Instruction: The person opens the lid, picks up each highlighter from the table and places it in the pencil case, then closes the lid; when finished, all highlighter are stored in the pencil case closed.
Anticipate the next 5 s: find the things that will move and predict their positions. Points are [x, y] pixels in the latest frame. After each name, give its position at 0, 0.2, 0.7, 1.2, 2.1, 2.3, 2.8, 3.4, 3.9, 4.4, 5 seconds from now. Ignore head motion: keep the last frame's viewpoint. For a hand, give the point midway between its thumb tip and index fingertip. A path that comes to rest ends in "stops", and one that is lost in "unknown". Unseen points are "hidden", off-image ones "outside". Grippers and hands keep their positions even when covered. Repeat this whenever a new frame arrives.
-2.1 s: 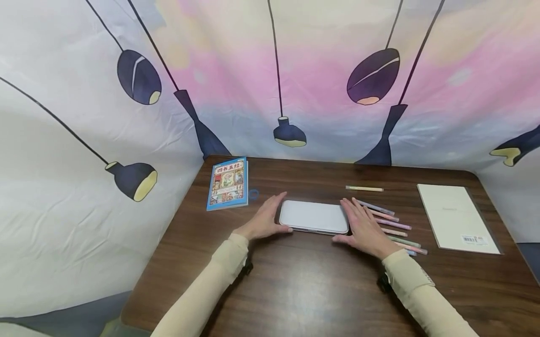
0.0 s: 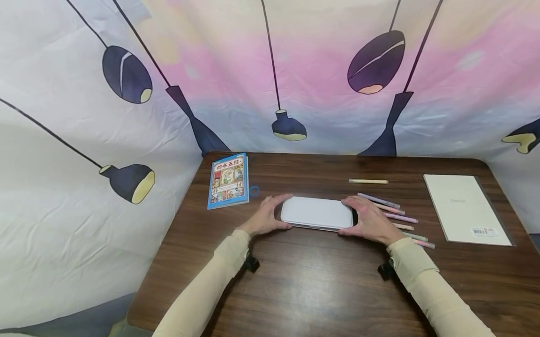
white hinged pencil case: [316, 213] [316, 215] [317, 215] [316, 214] [317, 207] [317, 205] stops
right hand: [335, 217] [335, 215] [336, 212] [336, 206] [336, 185] [337, 182] [337, 197] [338, 206] unknown

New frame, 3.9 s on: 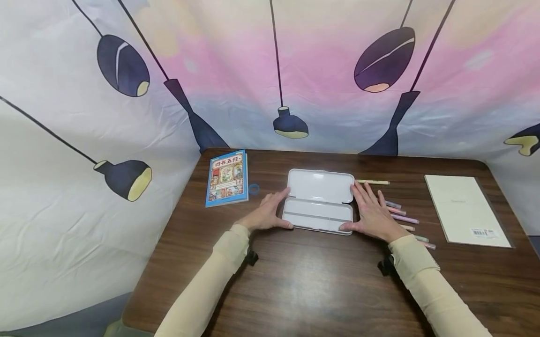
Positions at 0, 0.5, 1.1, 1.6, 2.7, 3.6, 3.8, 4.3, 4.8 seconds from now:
blue highlighter: hidden hidden hidden [400, 241] [397, 241] [397, 241] [391, 236] [358, 218] [317, 216]

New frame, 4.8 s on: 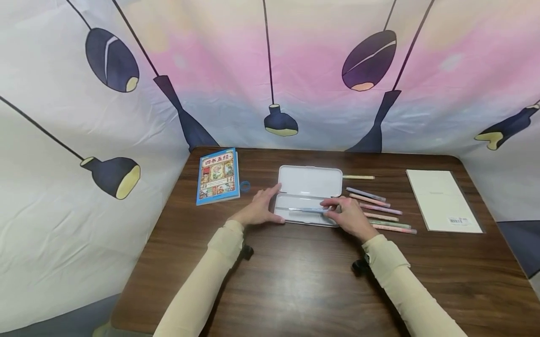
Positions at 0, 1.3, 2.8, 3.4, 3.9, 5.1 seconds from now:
blue highlighter: [307, 211] [299, 217] stops
peach-pink highlighter: [394, 228] [394, 228] [392, 227] [392, 229] [384, 223] [313, 203]
right hand: [316, 210] [305, 216] [399, 227] [404, 231] [393, 225] [318, 203]

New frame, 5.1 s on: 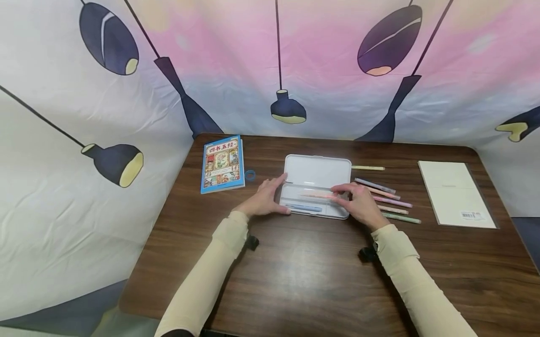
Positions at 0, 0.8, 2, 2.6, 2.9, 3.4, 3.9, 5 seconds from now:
peach-pink highlighter: [321, 196] [302, 202] stops
green highlighter: [399, 218] [399, 218] [399, 218] [399, 218] [396, 214] [397, 215] [395, 215] [363, 194]
right hand: [325, 196] [308, 203] [412, 212] [410, 215] [408, 217] [406, 219] [405, 219] [367, 196]

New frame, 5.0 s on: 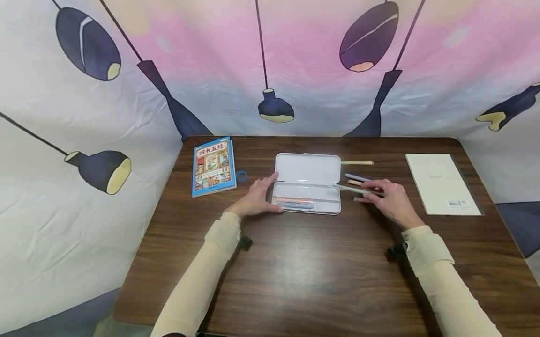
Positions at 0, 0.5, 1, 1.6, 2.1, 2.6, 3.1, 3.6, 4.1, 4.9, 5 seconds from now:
green highlighter: [354, 190] [331, 186] [303, 193] [295, 200] stops
right hand: [358, 191] [337, 188] [307, 193] [301, 201] [301, 201] [327, 197] [380, 201] [387, 203] stops

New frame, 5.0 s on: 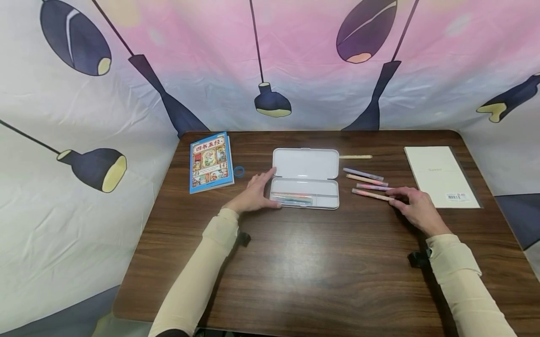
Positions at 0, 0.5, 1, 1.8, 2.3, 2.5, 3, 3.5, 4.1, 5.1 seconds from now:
pale orange highlighter with pink cap: [373, 195] [367, 190] [338, 182] [299, 187] [296, 190] stops
right hand: [383, 198] [378, 193] [347, 183] [306, 185] [304, 187] [309, 186] [334, 184] [373, 185] [393, 190] [389, 189]

